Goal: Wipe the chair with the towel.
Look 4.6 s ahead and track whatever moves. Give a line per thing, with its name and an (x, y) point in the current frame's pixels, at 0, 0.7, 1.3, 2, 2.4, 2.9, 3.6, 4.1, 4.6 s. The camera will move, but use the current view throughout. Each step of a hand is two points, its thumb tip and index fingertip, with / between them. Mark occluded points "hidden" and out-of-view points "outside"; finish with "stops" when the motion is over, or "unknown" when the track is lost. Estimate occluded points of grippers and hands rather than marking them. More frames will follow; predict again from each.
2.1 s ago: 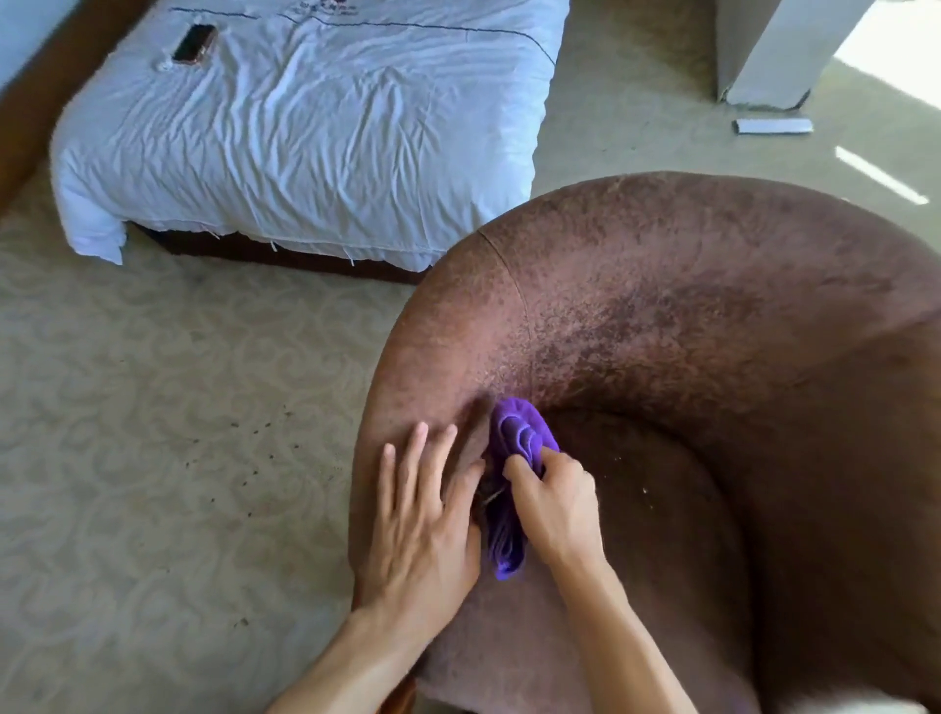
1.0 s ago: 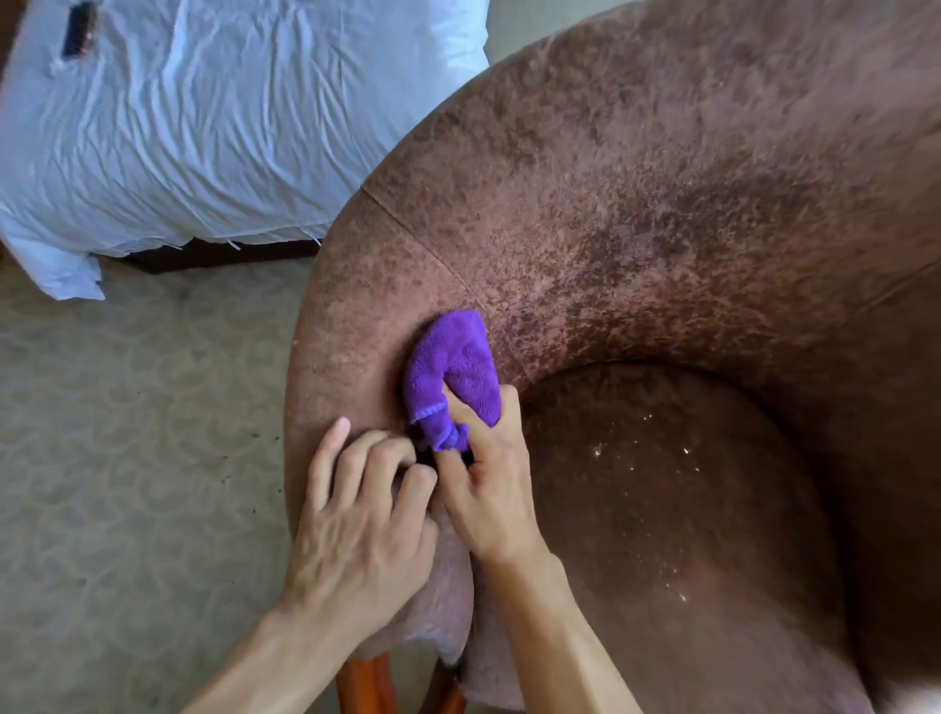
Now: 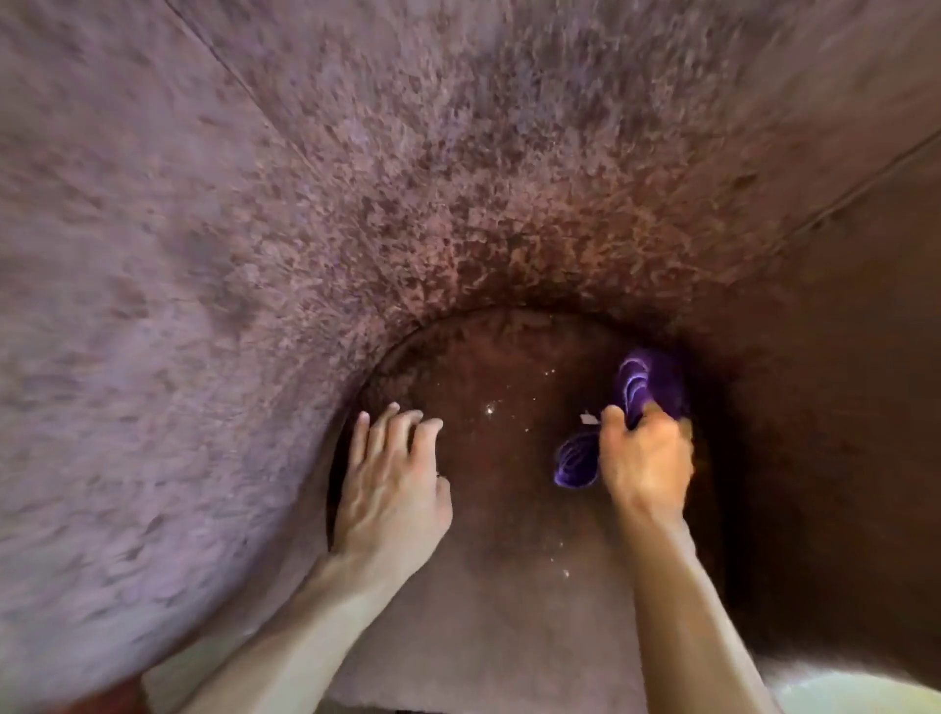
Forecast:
purple towel: (632, 405) (481, 418) (543, 393) (464, 383) (384, 417) (376, 421) (414, 371) (364, 446) (382, 485)
left hand: (430, 487)/(433, 433) (391, 505)/(383, 424) (378, 487)/(385, 415) (373, 486)/(371, 414) (387, 548)/(337, 475) (381, 525)/(341, 458) (378, 549)/(345, 481) unknown
right hand: (607, 411)/(625, 407) (467, 453)/(468, 418) (530, 414)/(537, 400) (448, 404)/(455, 391) (382, 429)/(376, 406) (370, 454)/(367, 426) (400, 384)/(410, 361) (355, 494)/(345, 449) (389, 515)/(373, 487)

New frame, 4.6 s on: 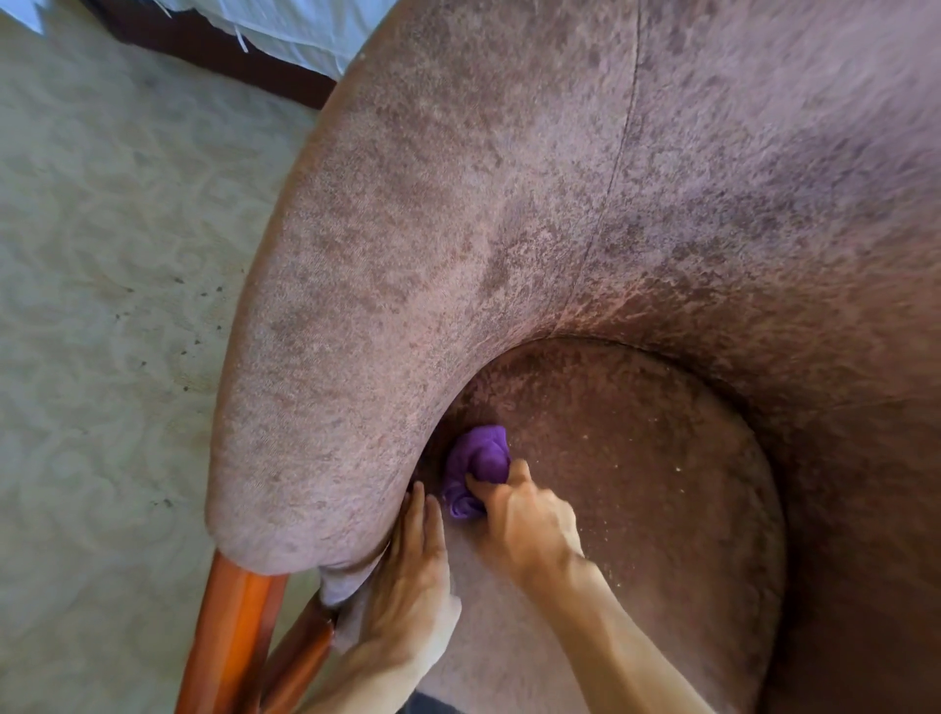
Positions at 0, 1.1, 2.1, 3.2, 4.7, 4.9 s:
purple towel: (475, 471) (496, 490) (549, 406) (580, 442) (679, 420) (661, 426)
left hand: (446, 548)/(422, 473) (432, 555)/(425, 477) (479, 446)/(497, 385) (474, 425)/(503, 377) (482, 421)/(538, 399) (484, 421)/(538, 398)
right hand: (477, 501)/(464, 470) (483, 527)/(480, 477) (535, 429)/(543, 390) (555, 465)/(572, 422) (655, 433)/(661, 413) (637, 439)/(638, 412)

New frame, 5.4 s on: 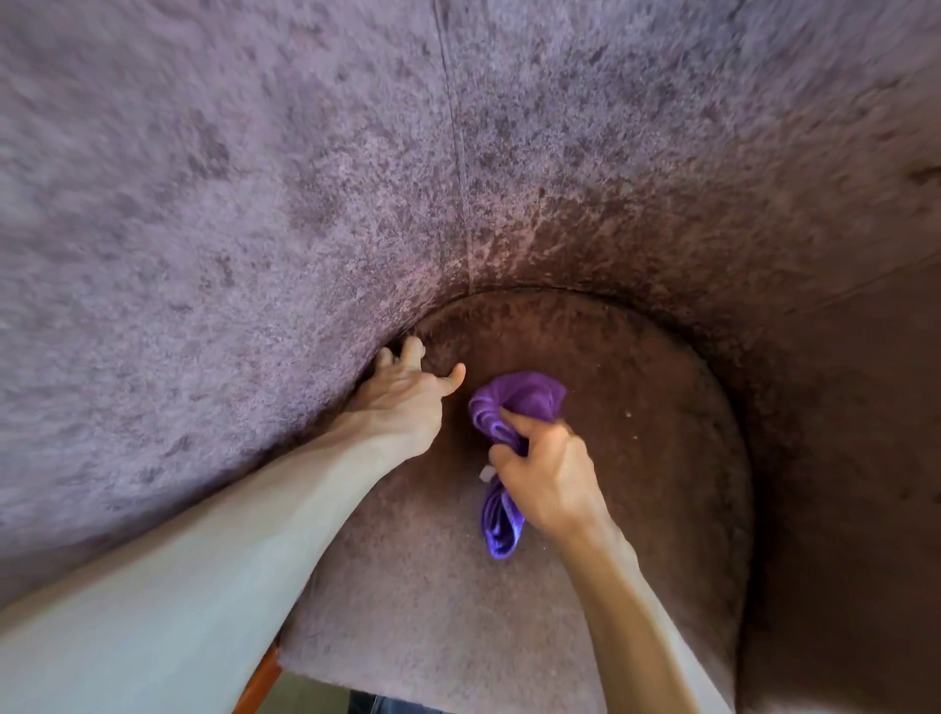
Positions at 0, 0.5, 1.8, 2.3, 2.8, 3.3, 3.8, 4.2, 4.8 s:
purple towel: (510, 427) (464, 493) (639, 434) (632, 431) (639, 434) (584, 462) (573, 504) (547, 520) (554, 514)
left hand: (413, 399)/(466, 364) (413, 401)/(468, 365) (405, 398)/(470, 364) (409, 393)/(470, 365) (406, 397)/(469, 367) (410, 391)/(470, 367) (474, 496)/(487, 425) (461, 525)/(493, 466) (457, 517)/(494, 462)
right hand: (497, 448)/(497, 407) (442, 532)/(455, 468) (617, 465)/(625, 420) (613, 454)/(623, 414) (617, 478)/(651, 416) (561, 491)/(580, 444) (539, 562)/(561, 487) (529, 552)/(547, 487) (538, 543)/(543, 501)

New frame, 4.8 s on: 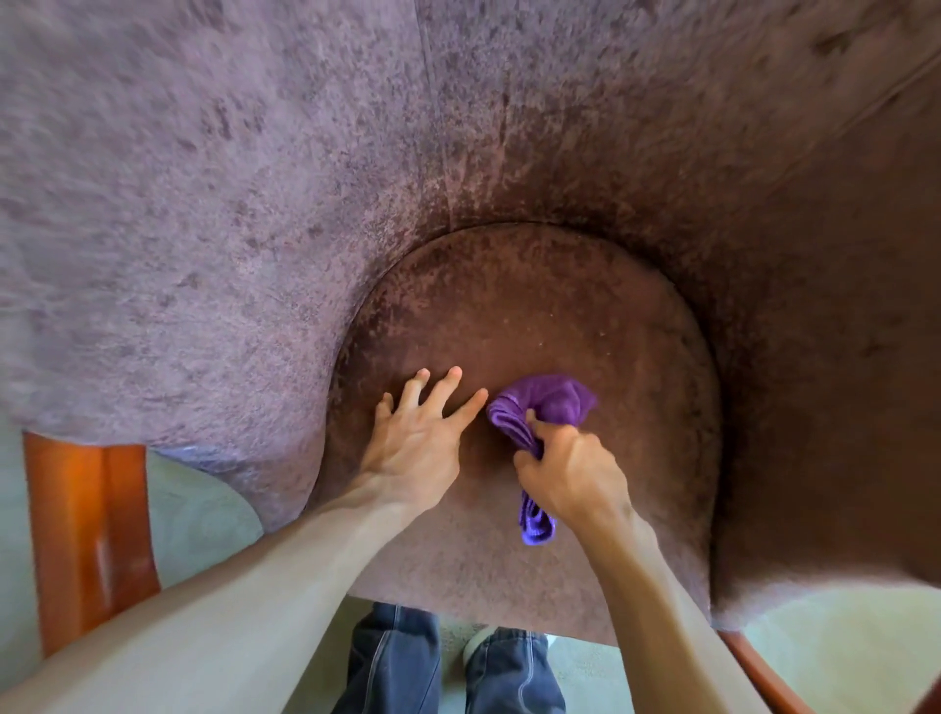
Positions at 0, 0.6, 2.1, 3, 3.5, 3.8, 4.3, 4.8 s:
purple towel: (535, 424) (568, 347) (618, 335) (553, 327) (567, 309) (557, 387) (557, 470) (540, 480)
left hand: (446, 434)/(479, 382) (438, 413)/(463, 367) (439, 422)/(463, 374) (439, 424)/(463, 375) (436, 421)/(463, 376) (434, 418)/(464, 375) (429, 430)/(463, 378) (460, 585)/(469, 516)
right hand: (520, 447)/(525, 415) (540, 379)/(560, 337) (604, 349)/(607, 331) (523, 353)/(537, 323) (549, 330)/(555, 308) (543, 417)/(548, 387) (539, 509)/(544, 456) (518, 515)/(528, 471)

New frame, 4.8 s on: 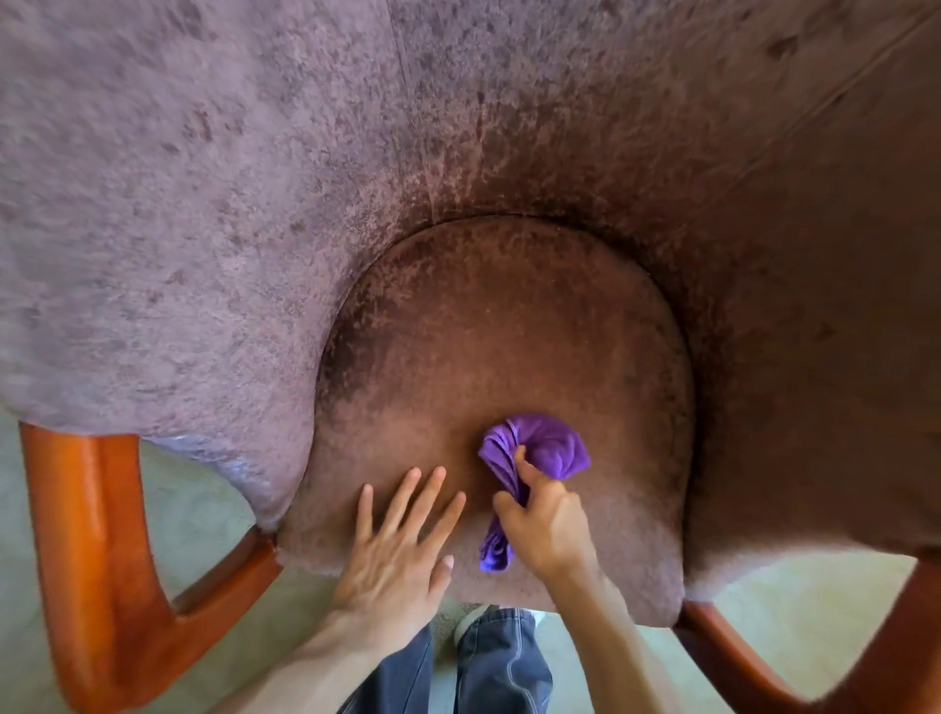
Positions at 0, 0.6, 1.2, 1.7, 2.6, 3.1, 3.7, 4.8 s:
purple towel: (522, 464) (424, 451) (515, 378) (471, 329) (567, 303) (570, 324) (559, 340) (551, 402)
left hand: (446, 565)/(455, 500) (421, 579)/(430, 516) (413, 496)/(423, 435) (429, 465)/(434, 423) (446, 430)/(437, 415) (500, 403)/(501, 354) (498, 405)/(503, 356) (384, 436)/(388, 379)
right hand: (500, 498)/(511, 456) (408, 484)/(415, 433) (500, 405)/(511, 366) (454, 357)/(465, 329) (549, 324)/(558, 295) (543, 354)/(554, 316) (546, 363)/(538, 351) (534, 435)/(539, 416)

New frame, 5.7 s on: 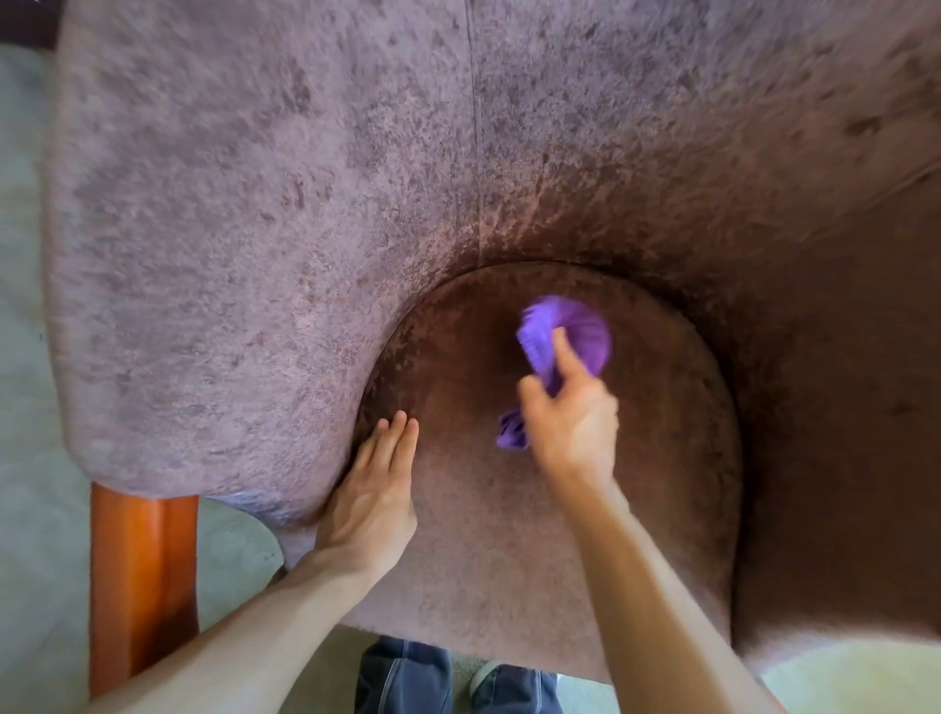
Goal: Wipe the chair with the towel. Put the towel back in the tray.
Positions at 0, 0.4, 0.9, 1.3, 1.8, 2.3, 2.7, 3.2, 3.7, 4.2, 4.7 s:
purple towel: (553, 353) (479, 415) (548, 442) (511, 412) (475, 398) (640, 452) (437, 477) (474, 451) outside hidden hidden
left hand: (394, 490)/(405, 416) (397, 477)/(413, 413) (398, 474)/(414, 412) (402, 475)/(417, 413) (401, 473)/(417, 414) (400, 468)/(416, 409) (406, 448)/(406, 407) (428, 420)/(428, 418) outside unknown
right hand: (528, 378)/(557, 333) (451, 443)/(474, 395) (534, 470)/(543, 421) (483, 442)/(504, 393) (465, 449)/(472, 386) (607, 468)/(623, 450) (396, 518)/(417, 463) (484, 485)/(484, 424) outside unknown

